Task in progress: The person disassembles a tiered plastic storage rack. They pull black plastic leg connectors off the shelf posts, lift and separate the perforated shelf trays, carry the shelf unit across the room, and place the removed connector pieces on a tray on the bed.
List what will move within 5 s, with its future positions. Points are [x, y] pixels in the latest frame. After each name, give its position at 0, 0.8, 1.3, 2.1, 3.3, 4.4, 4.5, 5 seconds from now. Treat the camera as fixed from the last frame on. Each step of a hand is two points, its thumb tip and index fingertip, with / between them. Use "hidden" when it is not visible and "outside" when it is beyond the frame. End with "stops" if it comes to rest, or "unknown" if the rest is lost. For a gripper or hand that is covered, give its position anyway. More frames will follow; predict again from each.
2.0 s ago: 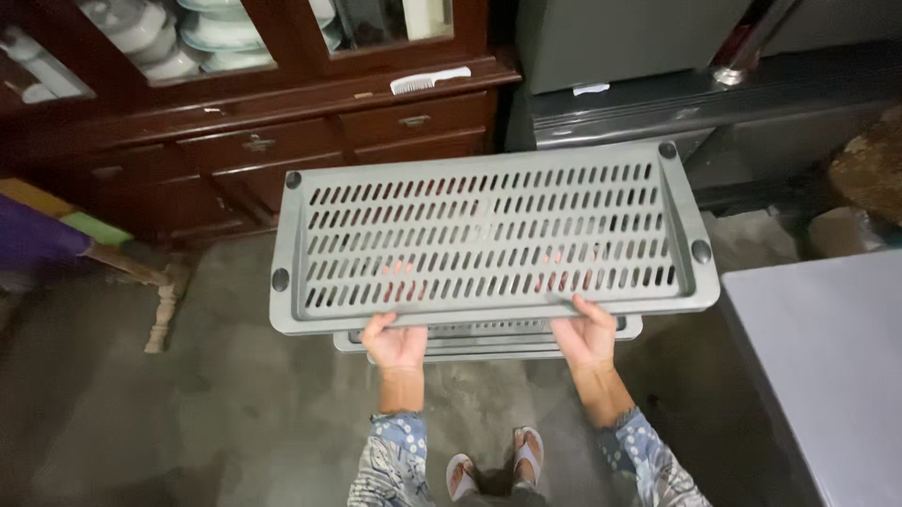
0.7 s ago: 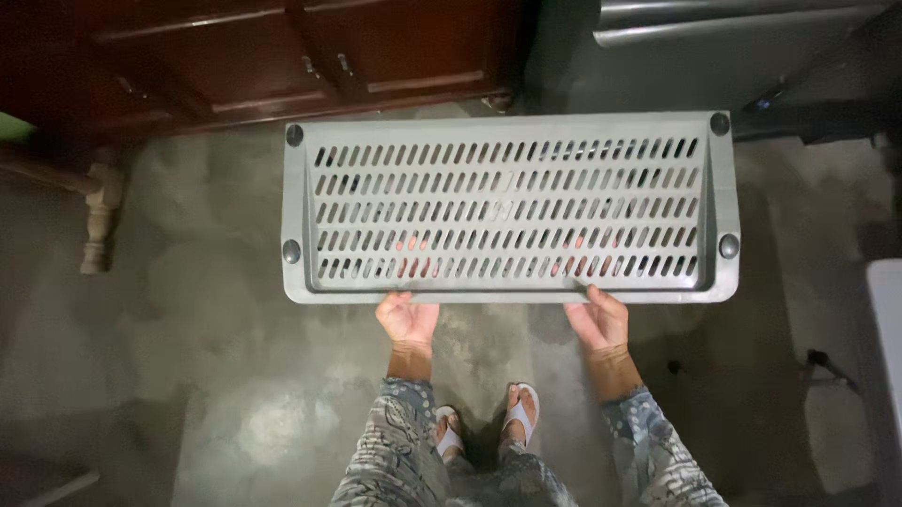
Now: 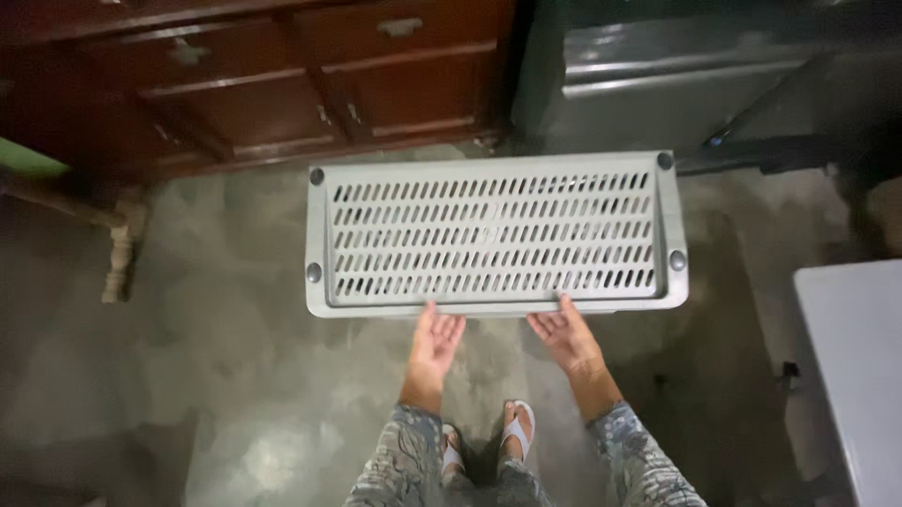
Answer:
grey three-tier plastic rack: [493, 235] [478, 298] [478, 298] [478, 298] [478, 298] [526, 278] [543, 279] [689, 381]
left hand: [431, 304]/[439, 303] [471, 343]/[475, 343] [482, 372]/[483, 373] [483, 376]/[485, 371] [434, 351]/[442, 341] [422, 334]/[408, 296] [427, 331]/[412, 291] [455, 305]/[441, 251]
right hand: [562, 294]/[552, 298] [511, 342]/[505, 335] [508, 374]/[501, 359] [524, 388]/[514, 372] [570, 342]/[560, 341] [605, 317]/[605, 296] [620, 317]/[617, 291] [814, 324]/[797, 268]

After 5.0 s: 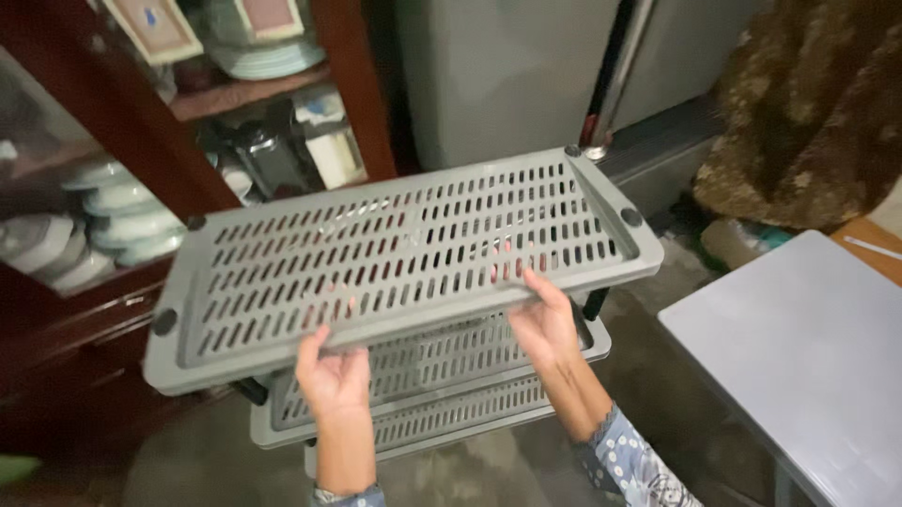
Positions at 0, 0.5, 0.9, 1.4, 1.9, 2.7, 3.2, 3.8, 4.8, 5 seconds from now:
grey three-tier plastic rack: [416, 296] [530, 309] [702, 354] outside outside outside outside outside hidden hidden
left hand: [323, 330]/[313, 305] [370, 236]/[360, 195] [517, 171]/[517, 129] [872, 206]/outside outside outside outside outside unknown
right hand: [528, 272]/[520, 251] [729, 211]/[701, 186] outside unknown

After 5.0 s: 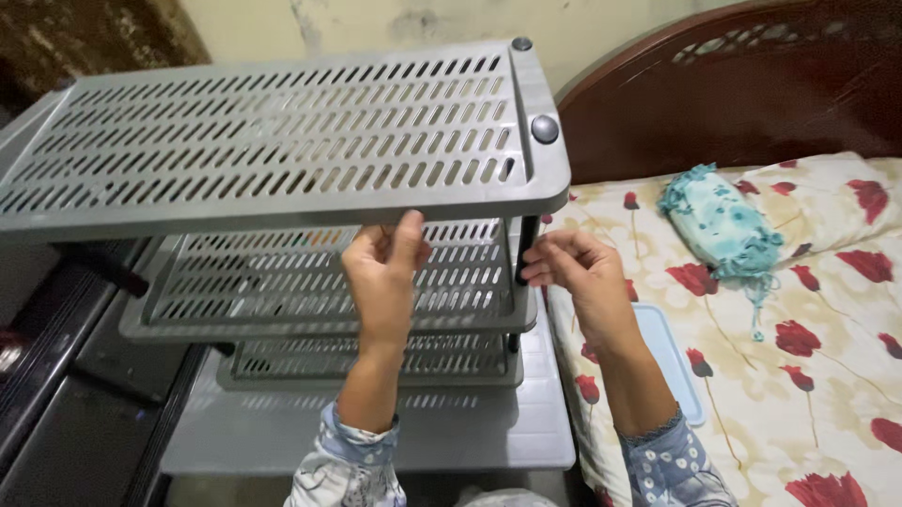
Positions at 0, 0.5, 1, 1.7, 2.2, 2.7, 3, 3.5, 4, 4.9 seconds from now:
grey three-tier plastic rack: [310, 239] [303, 242] [314, 243] [311, 223] [346, 188] [376, 172] [384, 177] [393, 195] [397, 211] [402, 210]
left hand: [413, 215]/[420, 229] [360, 228]/[351, 193] [294, 202]/[298, 165] [242, 192]/[251, 147] [129, 100]/[130, 97] [164, 179]/[160, 187] [201, 227]/[200, 231] [243, 268]/[244, 272] [255, 288]/[256, 295] [283, 324]/[272, 317]
right hand: [551, 249]/[537, 249] [424, 361]/[410, 354] [391, 335]/[381, 328] [392, 310]/[400, 293] [422, 218]/[428, 203] [378, 182]/[391, 160] [366, 208]/[373, 185] [386, 248]/[390, 232] [380, 268]/[388, 248] [369, 275]/[385, 243]

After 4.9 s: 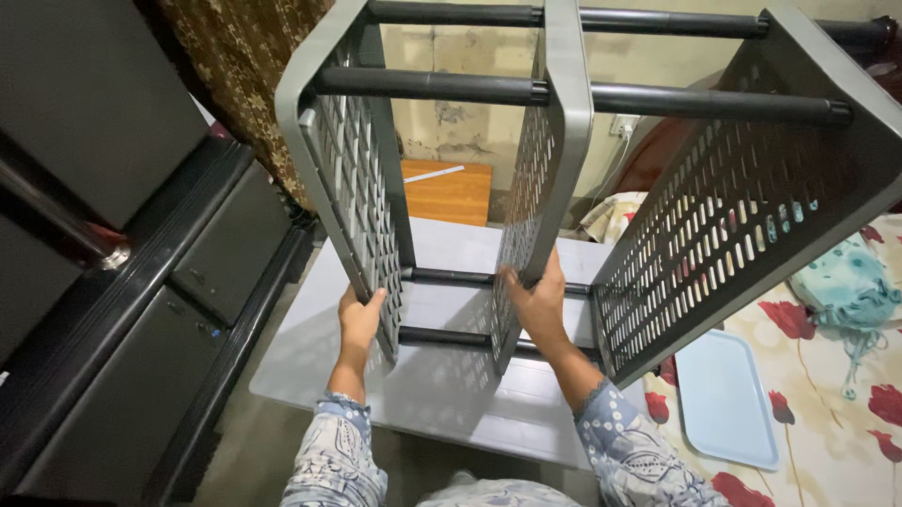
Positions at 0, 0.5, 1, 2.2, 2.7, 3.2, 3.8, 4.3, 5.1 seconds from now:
grey three-tier plastic rack: [543, 204] [516, 182] [494, 190] [458, 235] [459, 244] [462, 248] [431, 237] stops
black plastic leg connector: hidden [701, 325] [819, 210] hidden hidden hidden [705, 183] [705, 183] [710, 196]
left hand: [383, 288]/[372, 279] [389, 274]/[383, 264] [429, 303]/[434, 297] [421, 327]/[440, 328] [436, 327]/[450, 331] [450, 313]/[459, 318] [514, 331]/[520, 318] [674, 297]/[654, 212] [659, 282]/[673, 212]
right hand: [504, 267]/[528, 238] [507, 221]/[516, 159] [462, 212]/[424, 155] [405, 286]/[369, 251] [409, 297]/[376, 263] [384, 310]/[387, 267] [519, 295]/[519, 285] [716, 222]/[743, 194] [680, 181]/[701, 183]

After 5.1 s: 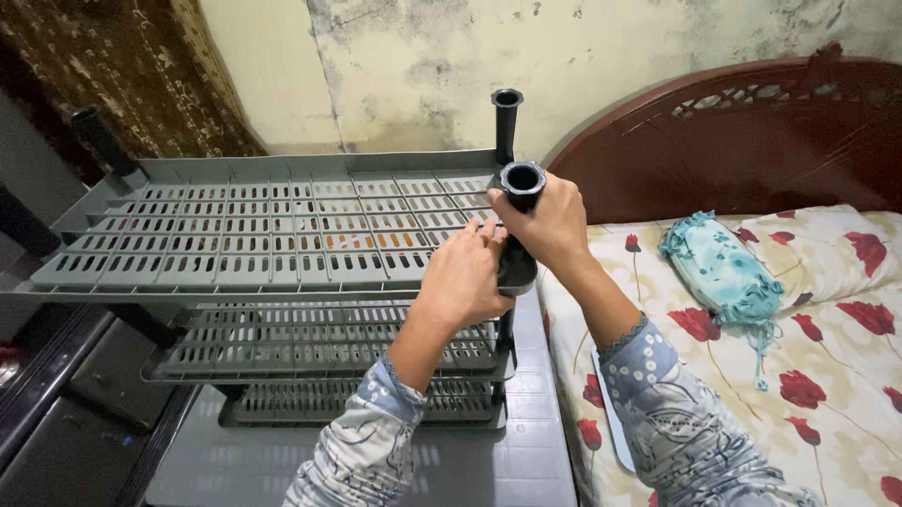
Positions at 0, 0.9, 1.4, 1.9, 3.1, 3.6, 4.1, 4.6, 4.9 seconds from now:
black plastic leg connector: [520, 204] [509, 186] [579, 223] [692, 299] [648, 454] [628, 472] [638, 468] stops
left hand: [504, 297]/[501, 226] [500, 295]/[492, 226] [521, 310]/[491, 229] [669, 348]/[671, 303] [656, 432]/[656, 431] [655, 448]/[645, 444] [664, 433]/[653, 423] [714, 308]/[716, 287] [754, 259]/[741, 213]
right hand: [490, 194]/[513, 194] [470, 184]/[492, 184] [549, 192]/[563, 187] [688, 267]/[693, 263] [690, 434]/[691, 427] [668, 463]/[676, 442] [669, 434]/[671, 422] [705, 297]/[699, 289] [702, 223]/[692, 215]

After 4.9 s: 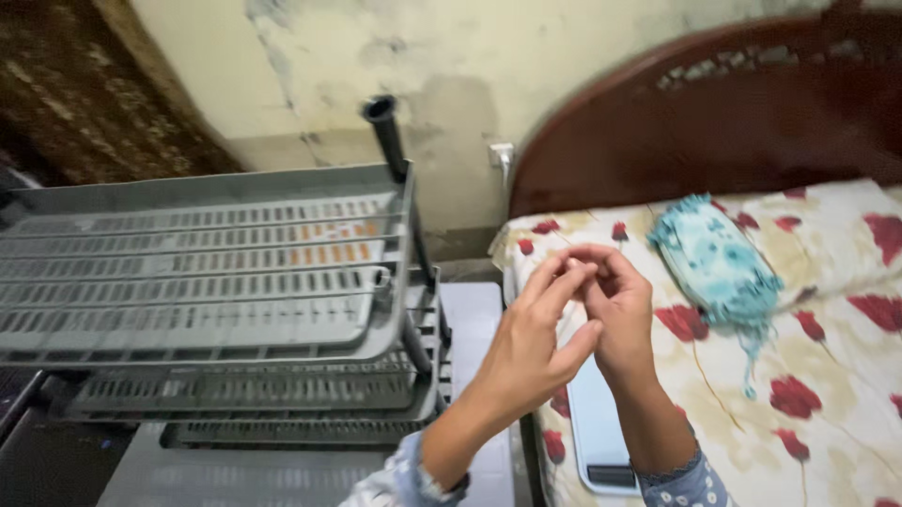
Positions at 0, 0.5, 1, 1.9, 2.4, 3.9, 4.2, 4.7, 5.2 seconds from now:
black plastic leg connector: [388, 135] [388, 135] [424, 142] [462, 86] [457, 177] [663, 400] [649, 423] [639, 431] [643, 434]
left hand: [594, 327]/[588, 268] [394, 244]/[376, 208] [426, 238]/[408, 211] [416, 242]/[409, 210] [414, 243]/[402, 228] [639, 401]/[638, 405] [637, 433]/[631, 432] [635, 447]/[626, 445] [643, 446]/[628, 432]
right hand: [578, 265]/[571, 254] [411, 162]/[415, 135] [384, 167]/[414, 157] [414, 70]/[434, 76] [410, 169]/[433, 161] [691, 396]/[694, 394] [681, 434]/[668, 415] [668, 454]/[662, 420] [665, 456]/[670, 432]

